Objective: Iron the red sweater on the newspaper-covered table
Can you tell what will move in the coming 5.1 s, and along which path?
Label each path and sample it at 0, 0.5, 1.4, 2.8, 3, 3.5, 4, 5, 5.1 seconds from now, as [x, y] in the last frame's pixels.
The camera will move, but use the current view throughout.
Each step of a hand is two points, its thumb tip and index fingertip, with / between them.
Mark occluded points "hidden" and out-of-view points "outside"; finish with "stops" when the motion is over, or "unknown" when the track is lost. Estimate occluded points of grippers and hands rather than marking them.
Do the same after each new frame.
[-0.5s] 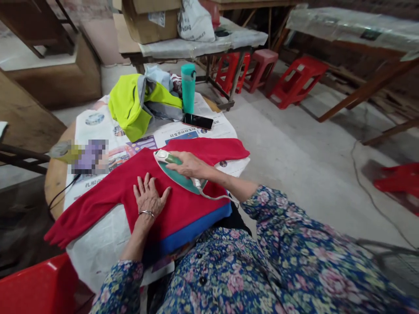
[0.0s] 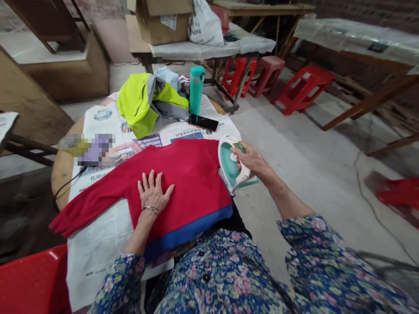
green and white iron: [233, 164] [179, 186] [168, 211] [170, 221] [165, 224] [205, 199] [174, 171] [227, 192] [233, 175]
left hand: [172, 185]/[161, 173] [146, 182]/[141, 174] [129, 186]/[136, 179] [135, 186]/[133, 178] [135, 186]/[132, 177] [133, 186]/[132, 175] [151, 181]/[142, 172] [152, 179]/[142, 168] [152, 180]/[143, 169]
right hand: [228, 150]/[228, 151] [169, 178]/[166, 166] [152, 205]/[150, 195] [166, 231]/[156, 224] [159, 238]/[145, 232] [200, 204]/[190, 190] [156, 158]/[160, 162] [223, 182]/[217, 175] [227, 161]/[224, 162]

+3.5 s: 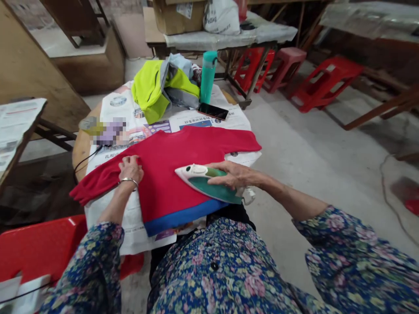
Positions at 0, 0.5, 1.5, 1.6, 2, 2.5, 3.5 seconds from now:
green and white iron: [209, 181] [181, 153] [233, 177] [240, 160] [215, 156] [177, 184] [177, 156]
left hand: [142, 168]/[141, 158] [159, 165]/[151, 157] [159, 162]/[151, 152] [160, 163]/[152, 153] [157, 163]/[152, 154] [168, 171]/[156, 165] [186, 148]/[176, 132]
right hand: [205, 185]/[195, 173] [164, 139]/[168, 144] [228, 166]/[223, 161] [234, 146]/[231, 148] [206, 140]/[204, 137] [167, 165]/[159, 161] [192, 157]/[188, 147]

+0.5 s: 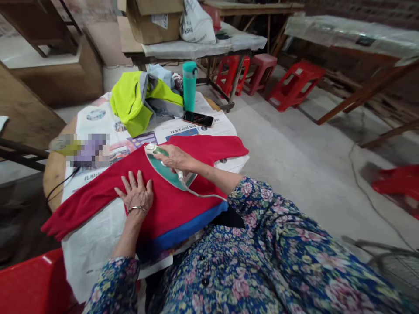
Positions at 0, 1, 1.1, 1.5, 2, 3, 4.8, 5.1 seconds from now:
green and white iron: [170, 167] [224, 185] [229, 168] [205, 167] [168, 200] [166, 169] hidden [161, 190]
left hand: [147, 180]/[139, 171] [148, 177]/[138, 167] [148, 178]/[139, 167] [145, 178]/[139, 169] [157, 188]/[144, 182] [174, 161]/[163, 144] unknown
right hand: [150, 154]/[155, 158] [219, 175]/[214, 170] [223, 155]/[220, 156] [194, 152]/[192, 148] [156, 182]/[147, 178] [182, 167]/[177, 157] stops

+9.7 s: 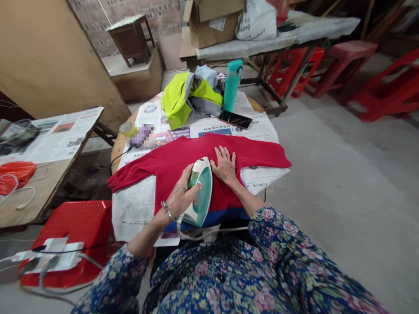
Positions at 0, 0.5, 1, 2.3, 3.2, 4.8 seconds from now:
green and white iron: [197, 192] [165, 188] [188, 212] [179, 180] [126, 193] hidden
left hand: [202, 186]/[195, 165] [164, 180]/[157, 165] [188, 205]/[179, 185] [179, 172]/[170, 157] [122, 181]/[111, 173] unknown

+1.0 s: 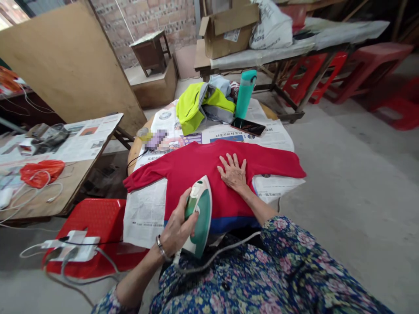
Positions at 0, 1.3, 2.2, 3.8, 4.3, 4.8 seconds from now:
green and white iron: [198, 216] [189, 184] [139, 193] hidden [195, 187] [202, 177]
left hand: [199, 209]/[190, 188] [191, 176]/[182, 161] [137, 181]/[128, 173] unknown
right hand: [218, 166]/[218, 157] [219, 167]/[219, 158] [220, 167]/[219, 158] [218, 166]/[222, 154] [220, 166]/[224, 154] [208, 160]/[209, 165]

